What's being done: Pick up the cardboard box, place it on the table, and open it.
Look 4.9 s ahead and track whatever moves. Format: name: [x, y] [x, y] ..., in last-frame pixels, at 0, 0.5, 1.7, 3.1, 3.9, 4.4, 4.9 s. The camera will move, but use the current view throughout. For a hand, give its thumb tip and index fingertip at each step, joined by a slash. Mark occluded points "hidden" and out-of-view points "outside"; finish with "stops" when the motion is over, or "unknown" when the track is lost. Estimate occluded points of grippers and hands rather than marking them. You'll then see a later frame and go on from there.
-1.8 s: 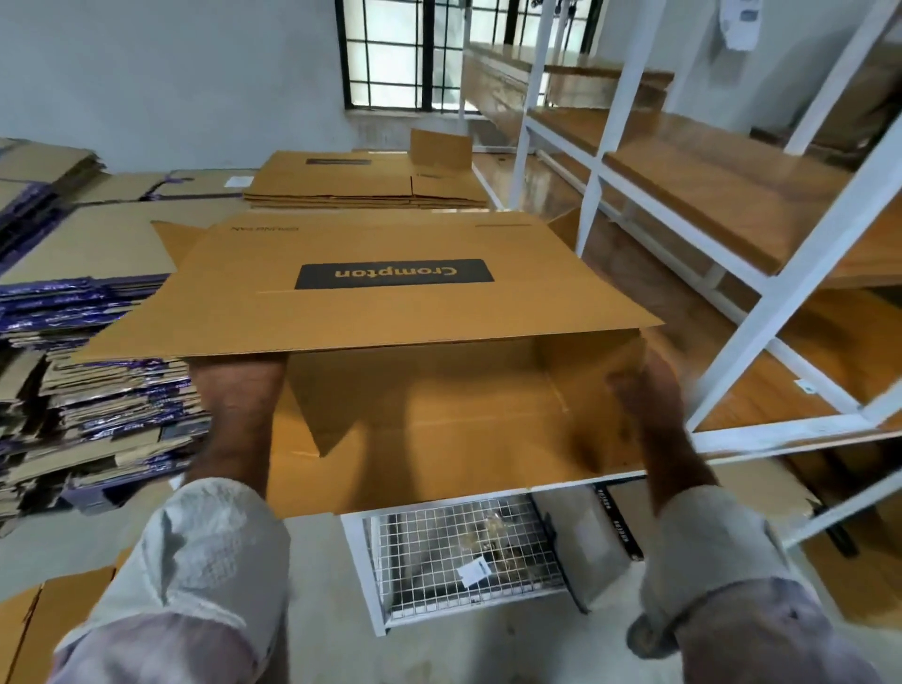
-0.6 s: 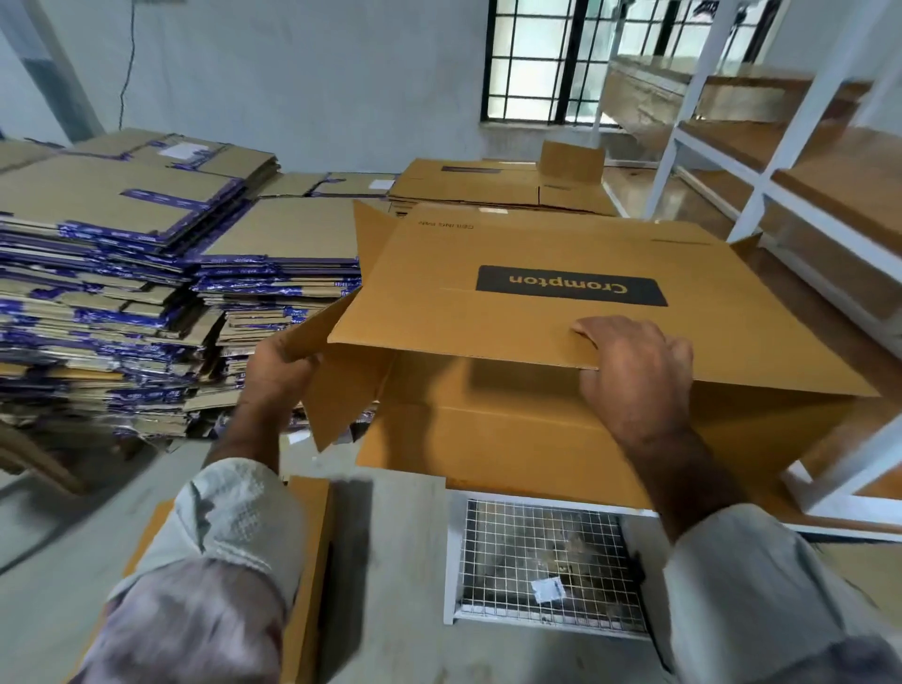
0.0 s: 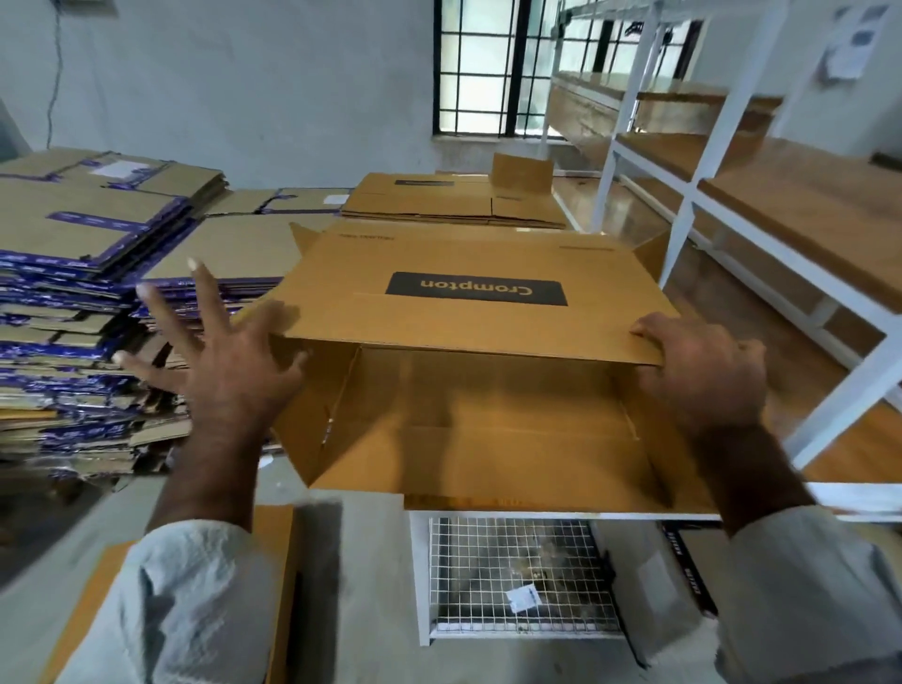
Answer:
brown Crompton cardboard box: [472, 346] [410, 367] [390, 408] [424, 386] [394, 251] [359, 170] [372, 135]
left hand: [312, 360]/[286, 313] [365, 398]/[396, 360] [383, 480]/[376, 491] [306, 429]/[287, 423] [287, 256]/[257, 261] [259, 171]/[239, 173] [295, 132]/[284, 133]
right hand: [641, 361]/[641, 327] [488, 414]/[494, 373] [435, 480]/[453, 446] [519, 430]/[529, 428] [503, 271]/[515, 278] [434, 188]/[446, 194] [435, 139]/[447, 149]

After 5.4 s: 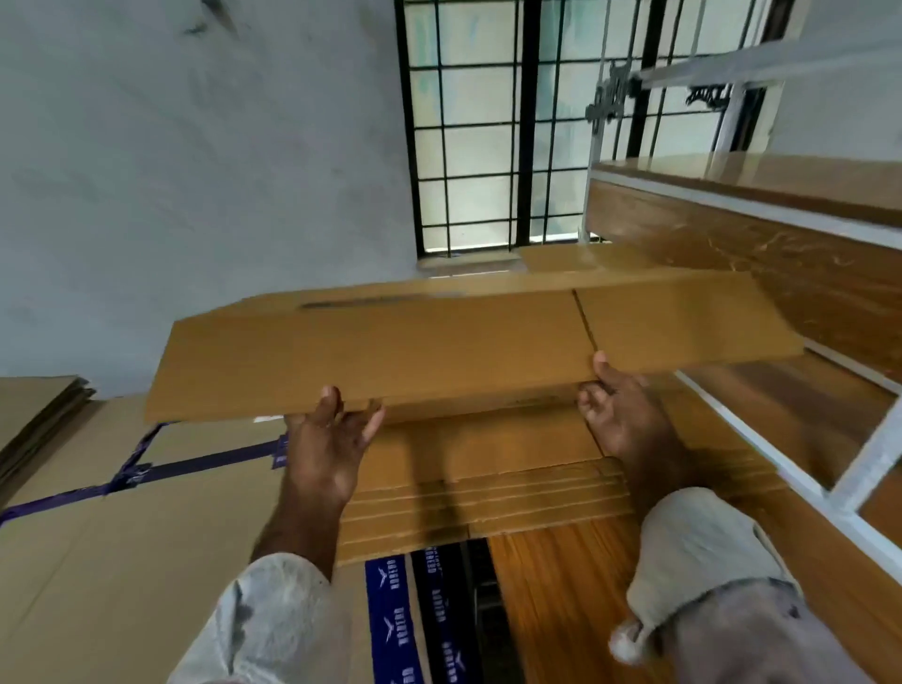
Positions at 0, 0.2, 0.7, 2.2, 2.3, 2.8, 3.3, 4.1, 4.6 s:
brown Crompton cardboard box: [472, 338] [493, 390] [492, 412] [490, 426] stops
left hand: [338, 392]/[326, 382] [385, 461]/[388, 466] [402, 483]/[403, 502] unknown
right hand: [591, 359]/[595, 369] [581, 435]/[592, 442] [583, 451]/[585, 469] unknown

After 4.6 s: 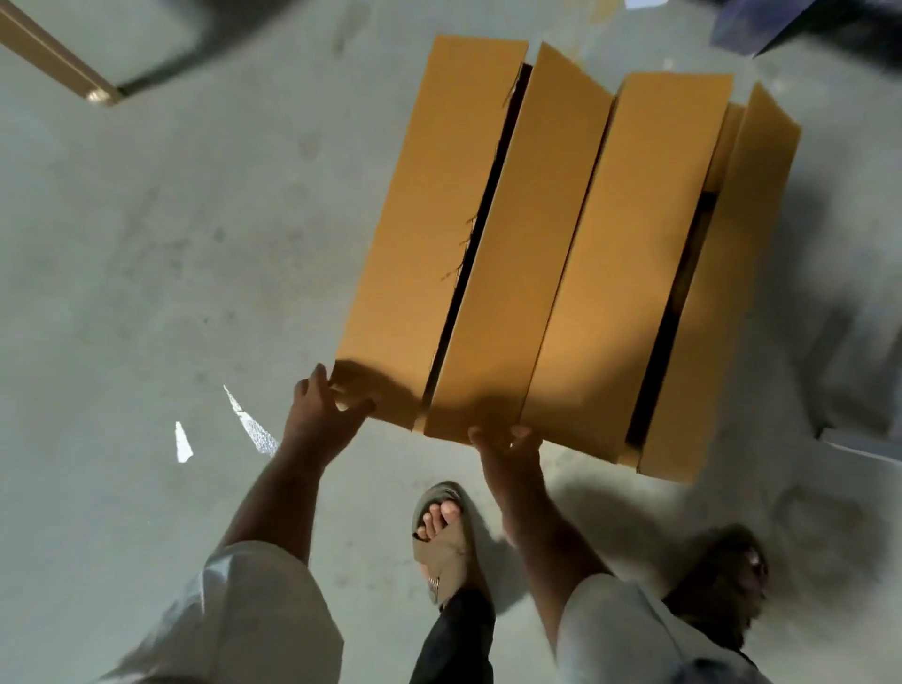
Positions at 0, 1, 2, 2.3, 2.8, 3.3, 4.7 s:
brown Crompton cardboard box: [472, 247] outside hidden hidden hidden hidden hidden

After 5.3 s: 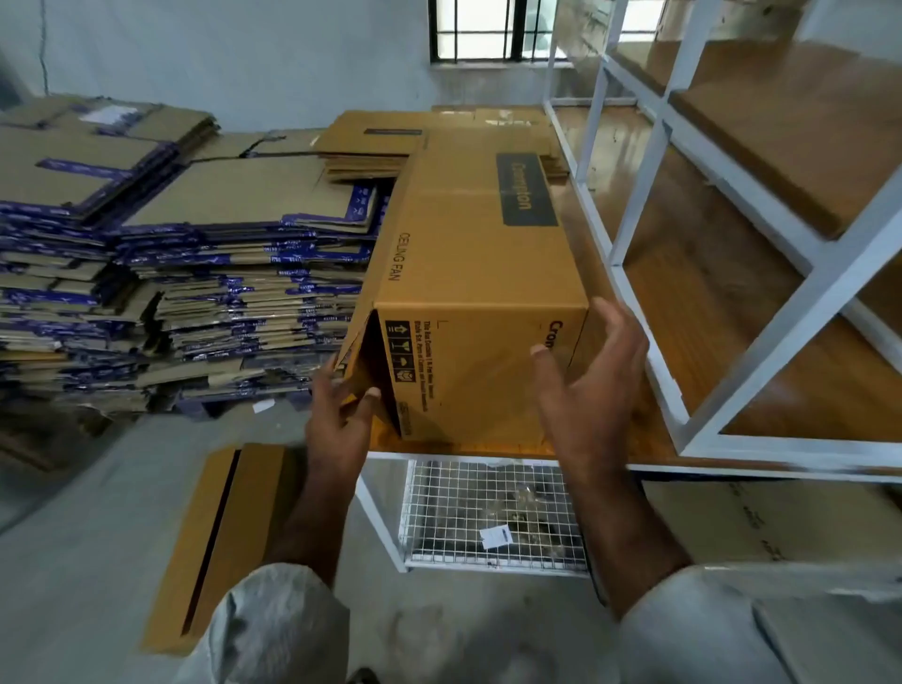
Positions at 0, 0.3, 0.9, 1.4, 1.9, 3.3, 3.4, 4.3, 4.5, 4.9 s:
brown Crompton cardboard box: [472, 275] [475, 269] [474, 295] [471, 297] [479, 284] [483, 295] [482, 295] [463, 303] [466, 303] [463, 295]
left hand: [373, 390]/[341, 358] [410, 394]/[376, 351] [467, 441]/[458, 425] [469, 472]/[471, 476] [494, 349]/[467, 296] [492, 373]/[463, 302] [491, 376]/[463, 300] [465, 376]/[470, 332] [449, 370]/[457, 333] [463, 380]/[462, 336]
right hand: [536, 343]/[598, 300] [512, 392]/[543, 363] [467, 352]/[464, 294] [473, 382]/[459, 339] [494, 380]/[481, 341] [482, 311]/[481, 314] [485, 309]/[482, 314] [487, 457]/[489, 441] [475, 471]/[480, 450] [481, 492]/[479, 457]

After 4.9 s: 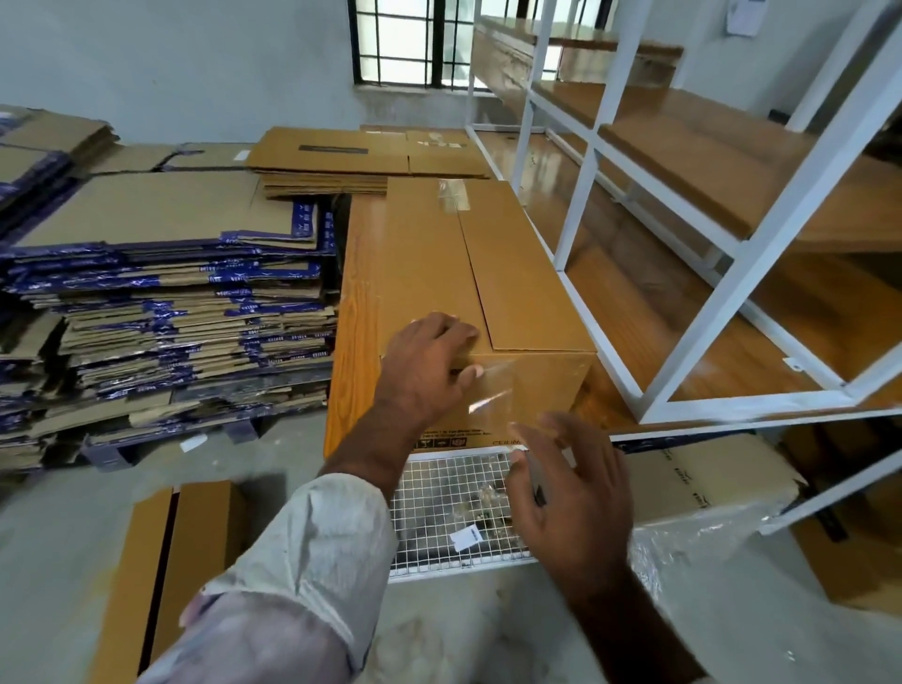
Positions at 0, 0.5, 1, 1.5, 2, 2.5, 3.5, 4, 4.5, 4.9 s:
brown Crompton cardboard box: [472, 296] [478, 290] [483, 301] [439, 306] [406, 292] [406, 290] [413, 278] [444, 297] [429, 271] [426, 272]
left hand: [479, 371]/[472, 333] [458, 394]/[473, 325] [455, 295]/[425, 274] [406, 270]/[360, 274] [362, 265]/[368, 254] [398, 334]/[402, 276] [381, 216]/[358, 225] [400, 262]/[397, 252] [429, 301]/[421, 290] [428, 298]/[419, 290]
right hand: [523, 459]/[518, 430] [506, 333]/[511, 328] [514, 286]/[535, 269] [443, 305]/[469, 279] [332, 355]/[352, 298] [422, 238]/[427, 227] [441, 199]/[442, 190] [495, 272]/[503, 265] [440, 293]/[435, 275] [436, 289]/[438, 277]

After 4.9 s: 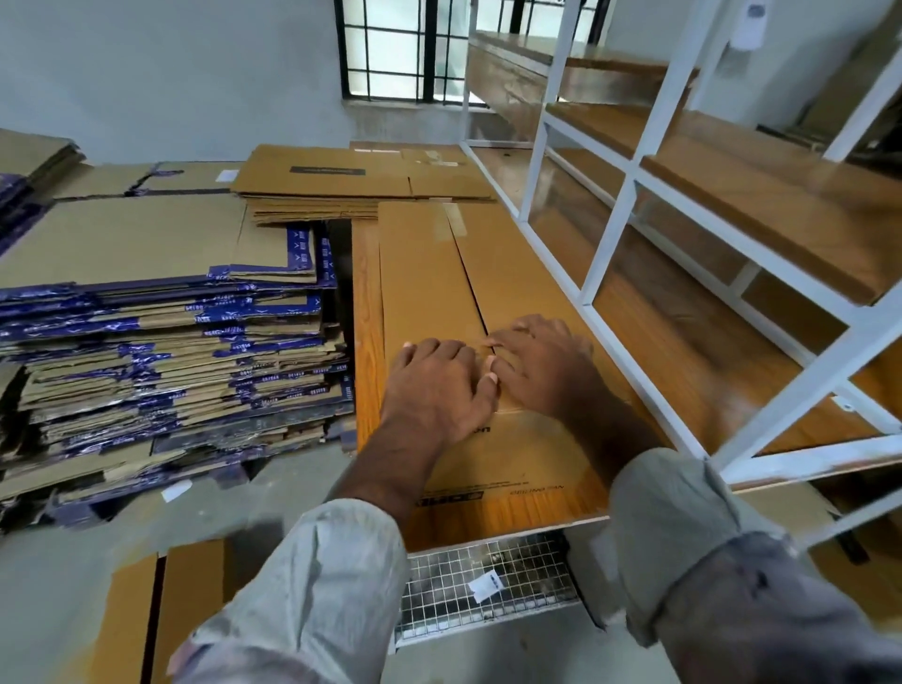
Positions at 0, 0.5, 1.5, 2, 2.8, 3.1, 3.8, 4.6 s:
brown Crompton cardboard box: [479, 338] [483, 337] [520, 352] [514, 352] [500, 350] [515, 362] [530, 349] [497, 346]
left hand: [492, 375]/[470, 358] [509, 380]/[476, 350] [493, 422]/[493, 369] [493, 429]/[508, 383] [490, 478]/[498, 434] [509, 383]/[482, 401] [540, 379]/[531, 364] [388, 320]/[354, 276]
right hand: [494, 359]/[488, 339] [499, 357]/[492, 353] [540, 435]/[536, 421] [574, 519]/[556, 489] [541, 402]/[570, 348] [607, 347]/[610, 343] [629, 348]/[633, 381] [521, 391]/[521, 348]

